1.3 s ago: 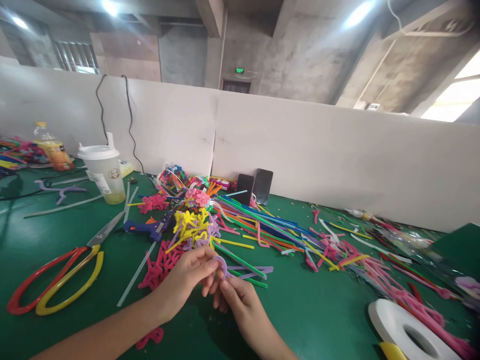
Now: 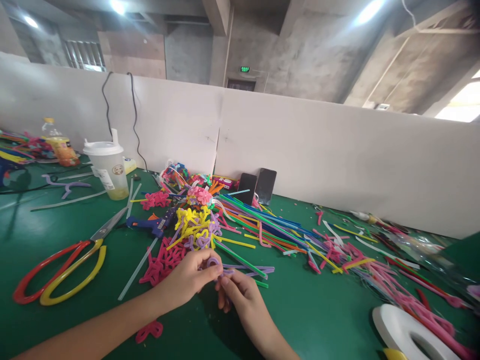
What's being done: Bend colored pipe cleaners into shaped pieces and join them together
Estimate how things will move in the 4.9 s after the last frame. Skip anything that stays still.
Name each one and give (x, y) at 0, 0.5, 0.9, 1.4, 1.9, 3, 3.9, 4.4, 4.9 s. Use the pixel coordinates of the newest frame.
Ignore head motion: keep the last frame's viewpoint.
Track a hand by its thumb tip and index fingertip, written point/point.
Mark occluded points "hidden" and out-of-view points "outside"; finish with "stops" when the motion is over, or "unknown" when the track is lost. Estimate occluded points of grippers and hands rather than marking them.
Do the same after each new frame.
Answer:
purple pipe cleaner: (218, 265) (217, 263) (217, 260) (221, 268) (218, 271) (223, 275) (222, 286) (219, 269) (220, 273)
left hand: (224, 264)/(222, 273) (222, 264)/(222, 273) (223, 263)/(223, 273) (226, 272)/(225, 279) (221, 272)/(221, 281) (221, 273)/(225, 280) (216, 283)/(224, 287) (225, 269)/(220, 285) (220, 273)/(223, 283)
right hand: (222, 273)/(218, 289) (225, 270)/(219, 284) (226, 269)/(219, 285) (226, 274)/(224, 287) (220, 277)/(226, 295) (228, 271)/(226, 284) stops

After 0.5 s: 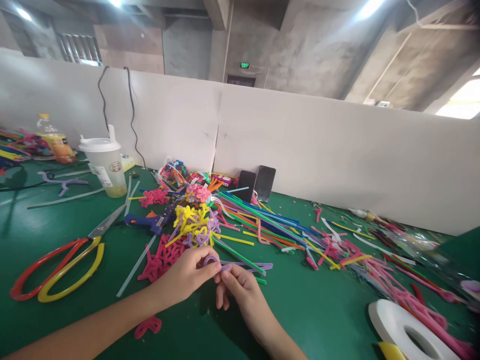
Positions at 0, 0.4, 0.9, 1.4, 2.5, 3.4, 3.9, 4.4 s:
purple pipe cleaner: (215, 260) (215, 257) (219, 265) (216, 268) (221, 272) (220, 282) (217, 266) (218, 270)
left hand: (220, 261)/(220, 270) (221, 260)/(221, 270) (224, 269)/(223, 275) (219, 269)/(219, 277) (219, 270)/(223, 277) (214, 280)/(222, 284) (223, 266)/(218, 281) (218, 270)/(221, 280)
right hand: (223, 267)/(218, 280) (224, 266)/(217, 281) (224, 270)/(222, 283) (218, 274)/(224, 291) (226, 267)/(224, 280) (225, 270)/(224, 285) (226, 276)/(223, 280) (223, 272)/(222, 282)

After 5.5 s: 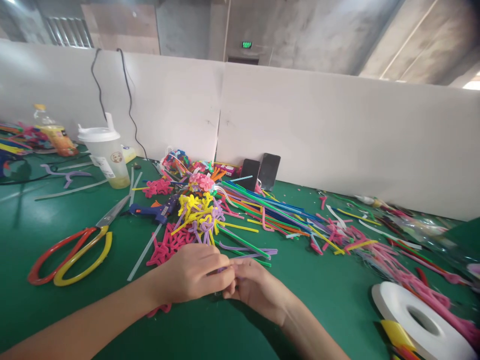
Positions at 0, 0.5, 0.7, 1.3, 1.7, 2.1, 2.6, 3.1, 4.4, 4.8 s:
purple pipe cleaner: (225, 268) (227, 261) (225, 253) (220, 250) (217, 250) (226, 250) (225, 262) (229, 264) (205, 225) hidden
left hand: (224, 276)/(229, 280) (223, 258)/(228, 262) (225, 254)/(226, 260) (226, 253)/(218, 263) (224, 250)/(215, 262) (228, 247)/(228, 255) (227, 250)/(227, 253) (227, 258)/(229, 266) (191, 212)/(205, 205) (222, 251)/(227, 247)
right hand: (231, 267)/(227, 277) (232, 256)/(233, 260) (234, 255)/(234, 261) (232, 269)/(223, 265) (230, 269)/(221, 265) (230, 261)/(229, 265) (233, 252)/(228, 262) (234, 253)/(231, 267) (244, 252)/(238, 250) (241, 252)/(238, 255)

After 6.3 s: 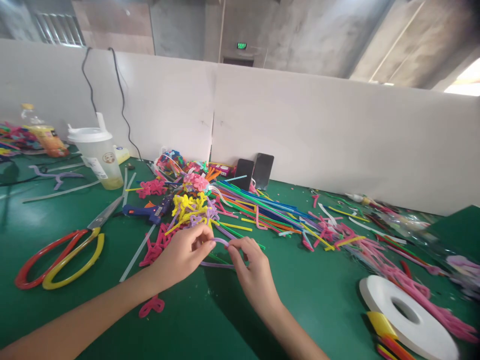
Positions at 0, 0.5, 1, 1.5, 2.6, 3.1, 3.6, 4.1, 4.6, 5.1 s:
purple pipe cleaner: (222, 241) (222, 235) (221, 238) (220, 247) (222, 264) (213, 247) (220, 258) (212, 253) stops
left hand: (213, 240)/(211, 246) (218, 238)/(217, 245) (221, 247)/(222, 256) (222, 253)/(219, 260) (215, 260)/(228, 257) (217, 251)/(214, 260) (217, 258)/(222, 262) (214, 254)/(216, 261) stops
right hand: (233, 246)/(226, 251) (220, 250)/(214, 270) (220, 251)/(219, 273) (223, 253)/(220, 272) (224, 254)/(222, 258) (225, 255)/(223, 260) (227, 250)/(224, 258) (222, 257)/(221, 265) (223, 250)/(226, 267) (225, 250)/(223, 260)

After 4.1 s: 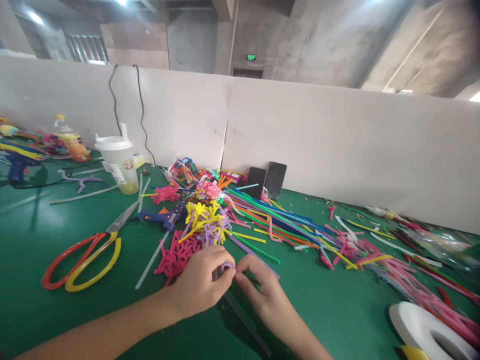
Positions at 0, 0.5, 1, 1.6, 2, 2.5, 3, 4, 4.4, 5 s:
purple pipe cleaner: (228, 265) (234, 267) (231, 264) (235, 257) (239, 262) (242, 268) (241, 269) (238, 267) (224, 241) (217, 237)
green pipe cleaner: (241, 311) (241, 311) (241, 311) (241, 311) (241, 311) (241, 311) (241, 311) (241, 311) (241, 311) (229, 266)
left hand: (230, 266)/(232, 274) (232, 265)/(237, 272) (234, 265)/(235, 273) (232, 258)/(234, 251) (237, 262)/(242, 258) (237, 263)/(244, 269) (235, 264)/(242, 269) (232, 260)/(237, 255) (215, 236)/(224, 232) (209, 229)/(218, 231)
right hand: (239, 270)/(238, 279) (240, 264)/(242, 281) (242, 263)/(240, 273) (242, 262)/(239, 273) (245, 259)/(243, 269) (249, 257)/(249, 268) (247, 258)/(245, 266) (244, 258)/(243, 269) (245, 261)/(240, 268) (243, 271)/(240, 274)

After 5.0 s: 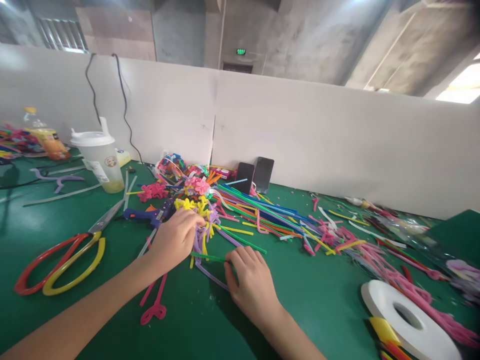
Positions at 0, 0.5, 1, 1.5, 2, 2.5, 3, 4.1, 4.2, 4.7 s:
green pipe cleaner: (214, 258) (223, 246) (222, 240) (223, 240) (217, 254) (216, 251) (215, 254) stops
left hand: (195, 223)/(205, 226) (209, 241)/(212, 247) (210, 231)/(212, 235) (220, 248)/(221, 256) (222, 259)/(220, 266) (220, 254)/(219, 262) (218, 257)/(219, 266) (220, 256)/(224, 263) stops
right hand: (230, 262)/(227, 266) (239, 253)/(234, 254) (226, 253)/(216, 263) (226, 254)/(215, 269) (224, 265)/(230, 285) (226, 256)/(219, 273) (221, 264)/(222, 280) (225, 255)/(224, 267) (225, 259)/(223, 267) (223, 262)/(223, 270)

